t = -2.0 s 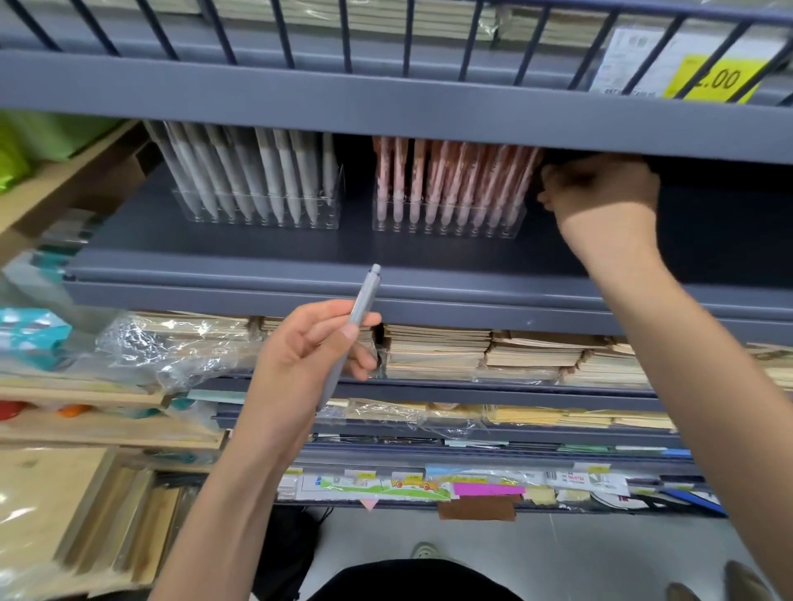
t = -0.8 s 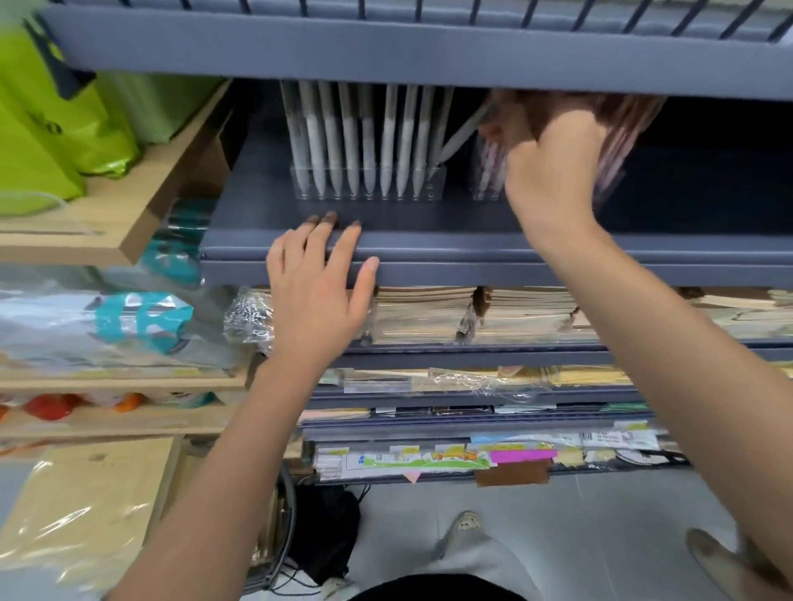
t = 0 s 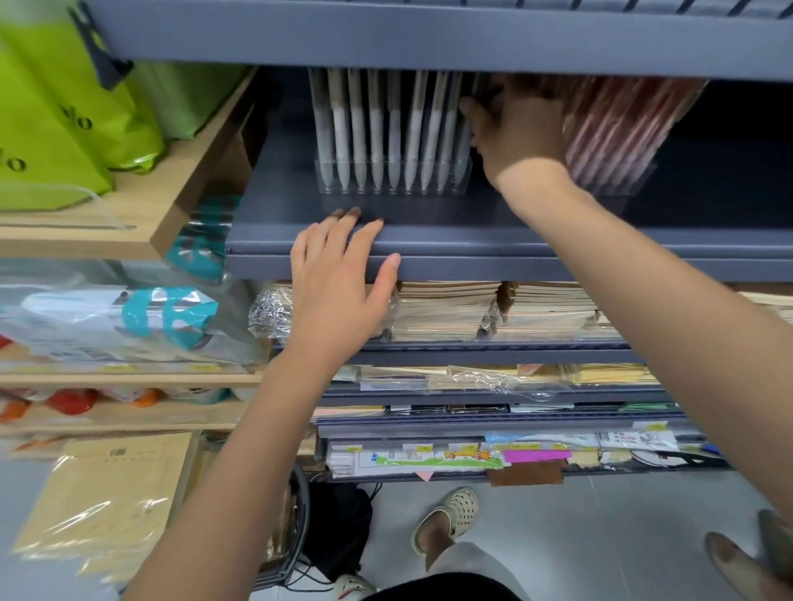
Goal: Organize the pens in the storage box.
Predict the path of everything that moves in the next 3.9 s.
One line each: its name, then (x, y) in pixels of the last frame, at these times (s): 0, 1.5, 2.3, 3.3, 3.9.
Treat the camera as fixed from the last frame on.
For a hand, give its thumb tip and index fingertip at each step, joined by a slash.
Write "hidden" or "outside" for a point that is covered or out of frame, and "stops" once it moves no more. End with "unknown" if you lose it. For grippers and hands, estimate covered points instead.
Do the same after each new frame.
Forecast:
left hand: (389, 251)/(375, 222) (315, 143)/(302, 138) (333, 141)/(334, 137) (334, 133)/(335, 141) (342, 139)/(333, 144)
right hand: (466, 90)/(483, 97) (466, 142)/(466, 135) (468, 145)/(470, 124) (469, 147)/(467, 134) (468, 145)/(467, 132)

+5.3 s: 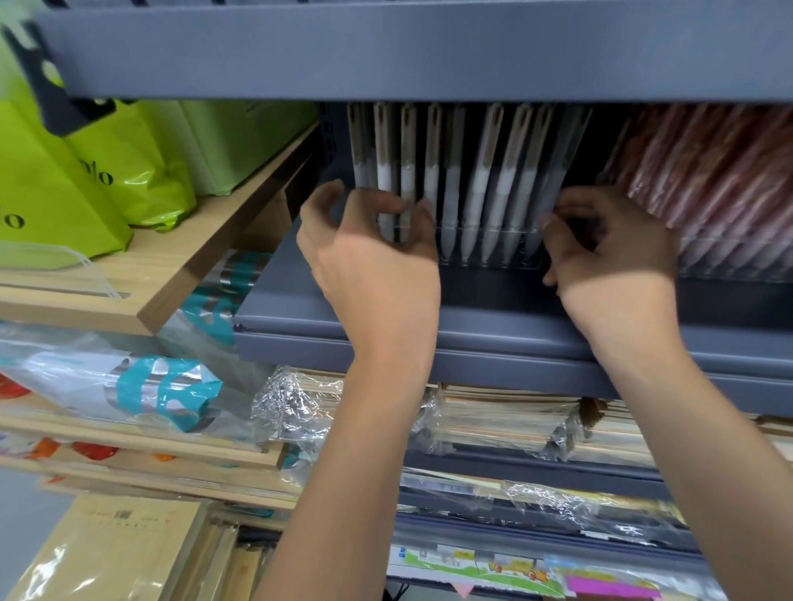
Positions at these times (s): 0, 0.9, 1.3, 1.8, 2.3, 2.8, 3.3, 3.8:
left hand: (415, 207)/(401, 211) (428, 210)/(422, 210) (442, 209)/(444, 193) (449, 206)/(445, 208) (451, 205)/(439, 201) (475, 191)/(469, 202) (469, 196)/(473, 208) (492, 195)/(487, 207)

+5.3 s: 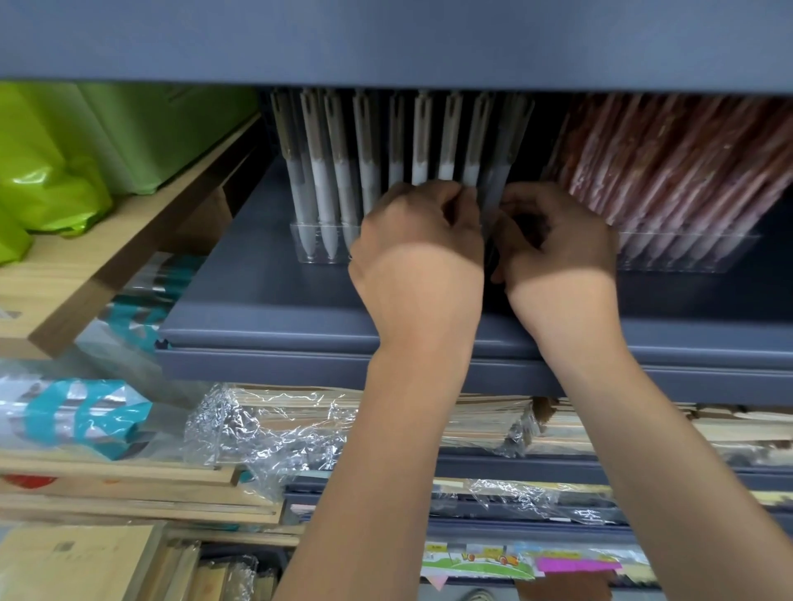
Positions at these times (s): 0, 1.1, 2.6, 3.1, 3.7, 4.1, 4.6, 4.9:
white pen with smoky top: (472, 171) (472, 172) (487, 177) stops
pink pen: hidden hidden (569, 182) (581, 186) (595, 181) stops
left hand: (464, 181)/(458, 230) (463, 187)/(467, 186) (567, 203)/(573, 221) (579, 200)/(553, 211) (615, 196)/(593, 210) (606, 197)/(581, 215) (598, 201)/(582, 231) (608, 208)/(603, 247)
right hand: (506, 218)/(490, 198) (498, 212)/(491, 202) (746, 220)/(759, 220) (742, 224)/(742, 220) (745, 220)/(758, 228) (751, 220)/(759, 227) (753, 221)/(761, 227) (756, 225)/(760, 226)

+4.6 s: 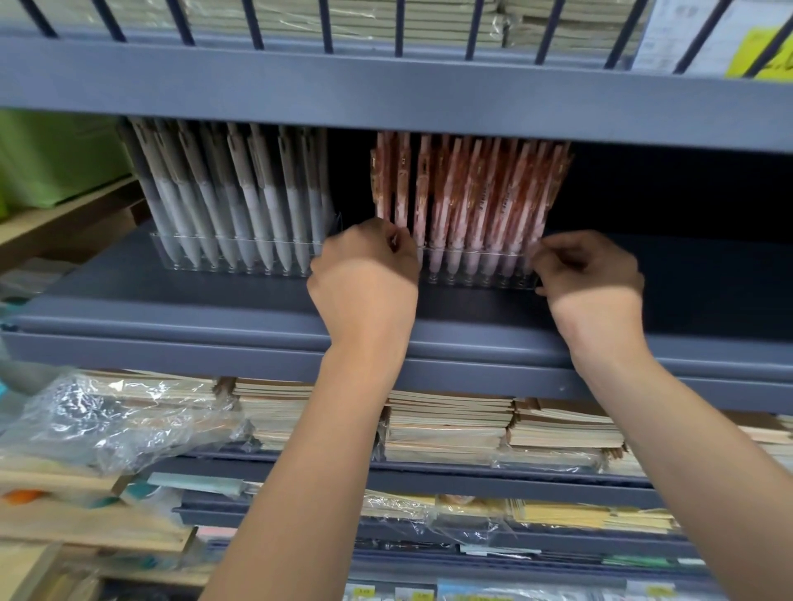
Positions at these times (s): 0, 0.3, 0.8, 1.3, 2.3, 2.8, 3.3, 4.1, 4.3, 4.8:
left hand: (398, 221)/(398, 247) (400, 226)/(397, 257) (437, 216)/(431, 238) (449, 219)/(441, 233) (450, 220)/(444, 243) (486, 214)/(471, 243) (482, 220)/(473, 255) (489, 216)/(482, 232) (504, 214)/(490, 238) (511, 215)/(488, 239)

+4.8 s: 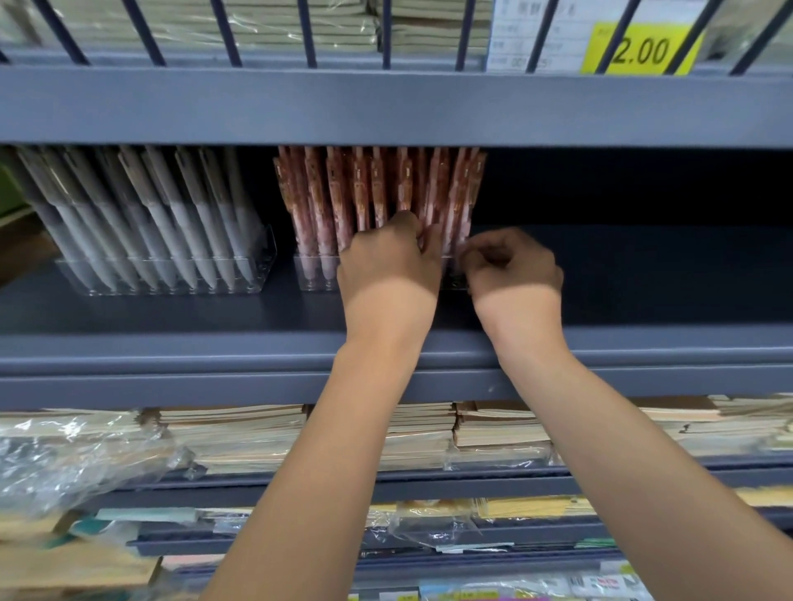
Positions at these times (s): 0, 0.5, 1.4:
left hand: (433, 216)/(417, 242) (429, 224)/(419, 259) (437, 215)/(425, 244)

